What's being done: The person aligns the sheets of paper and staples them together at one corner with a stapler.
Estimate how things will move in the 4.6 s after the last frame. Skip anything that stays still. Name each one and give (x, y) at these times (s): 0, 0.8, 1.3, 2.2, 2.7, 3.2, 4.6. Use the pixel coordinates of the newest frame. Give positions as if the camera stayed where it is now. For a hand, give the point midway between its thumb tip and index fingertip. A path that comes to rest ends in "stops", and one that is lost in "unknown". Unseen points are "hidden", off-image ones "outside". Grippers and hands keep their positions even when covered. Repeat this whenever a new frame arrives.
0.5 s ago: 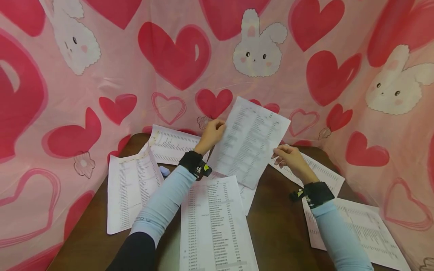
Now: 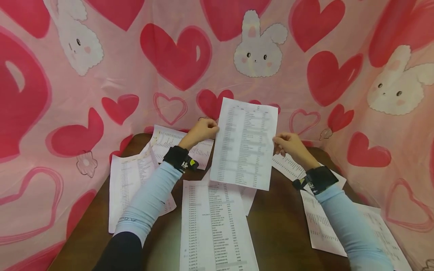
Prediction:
printed paper sheet: (245, 145) (228, 169) (218, 185) (218, 214) (217, 220) (216, 224) (217, 227)
left hand: (215, 129) (192, 152) (181, 172) (178, 201) (179, 204) (179, 205) (220, 183)
right hand: (270, 140) (255, 155) (245, 174) (239, 201) (237, 206) (238, 203) (268, 182)

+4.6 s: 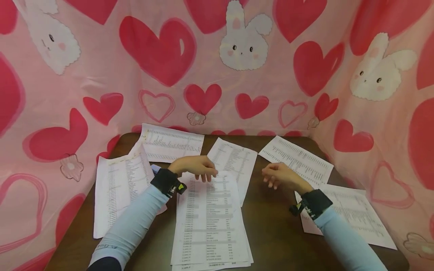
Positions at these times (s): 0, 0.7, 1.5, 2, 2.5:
printed paper sheet: (347, 213) (347, 213) (347, 213) (347, 213) (333, 208)
left hand: (213, 178) (256, 190) (276, 196) (286, 210) (298, 218)
right hand: (260, 174) (301, 166) (325, 176) (341, 186) (352, 199)

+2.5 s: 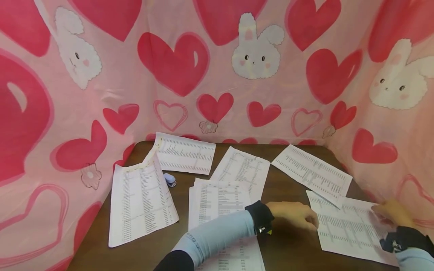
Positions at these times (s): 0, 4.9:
printed paper sheet: (354, 227) (319, 187)
left hand: (314, 233) (301, 215)
right hand: (374, 214) (324, 148)

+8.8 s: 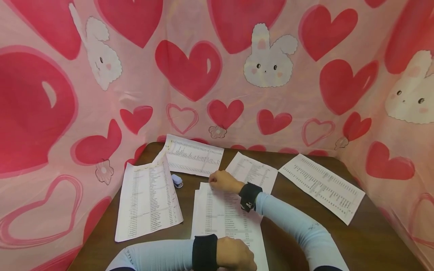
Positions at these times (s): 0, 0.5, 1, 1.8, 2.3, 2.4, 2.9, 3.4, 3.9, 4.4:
right hand: (207, 186) (205, 188) (209, 180) (248, 167) (266, 167) (268, 168) (273, 172) (277, 176) (275, 179) (273, 180)

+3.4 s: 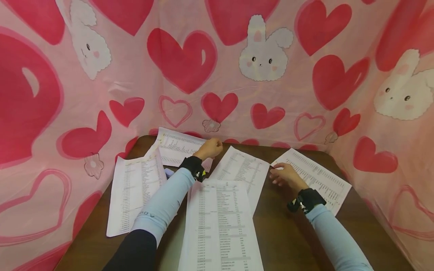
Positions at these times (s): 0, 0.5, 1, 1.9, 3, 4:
printed paper sheet: (241, 174) (241, 174) (241, 173) (239, 171) (239, 151) (238, 143)
left hand: (218, 148) (219, 153) (218, 158) (219, 159) (214, 137) (209, 128)
right hand: (270, 170) (268, 174) (266, 175) (261, 172) (263, 144) (260, 129)

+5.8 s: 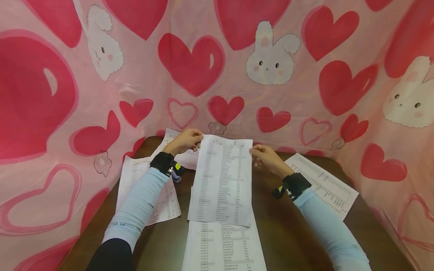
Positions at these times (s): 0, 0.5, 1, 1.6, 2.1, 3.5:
printed paper sheet: (224, 179) (226, 193) (225, 214) (223, 226) stops
left hand: (200, 138) (195, 153) (193, 171) (192, 181) (195, 177) (247, 173)
right hand: (247, 152) (246, 158) (245, 178) (243, 190) (243, 190) (290, 168)

